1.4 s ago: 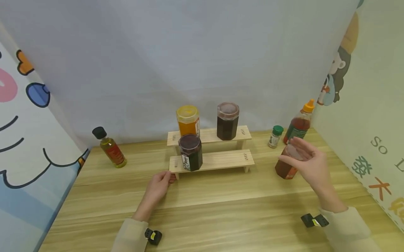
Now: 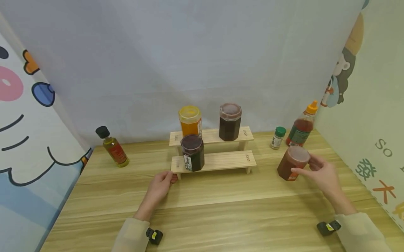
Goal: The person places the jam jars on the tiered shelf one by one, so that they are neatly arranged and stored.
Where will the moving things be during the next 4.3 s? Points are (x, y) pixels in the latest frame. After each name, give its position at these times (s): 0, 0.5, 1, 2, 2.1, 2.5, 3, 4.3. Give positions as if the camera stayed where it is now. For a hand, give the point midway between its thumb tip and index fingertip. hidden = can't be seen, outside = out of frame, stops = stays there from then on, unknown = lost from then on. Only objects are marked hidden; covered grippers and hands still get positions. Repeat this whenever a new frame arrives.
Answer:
red jam jar with orange label: (293, 163) (293, 164) (293, 163) (292, 164) (291, 163) (288, 159) (274, 154) (237, 149)
right hand: (292, 158) (289, 160) (285, 162) (284, 161) (283, 161) (279, 157) (266, 153) (231, 149)

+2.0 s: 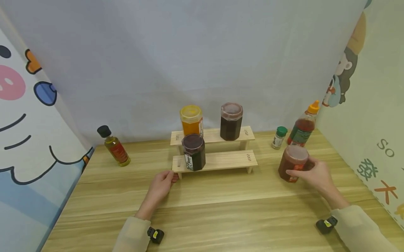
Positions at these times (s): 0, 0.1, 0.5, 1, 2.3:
red jam jar with orange label: (293, 164) (292, 163) (289, 159) (275, 154) (238, 148)
right hand: (286, 161) (285, 161) (280, 157) (267, 152) (232, 148)

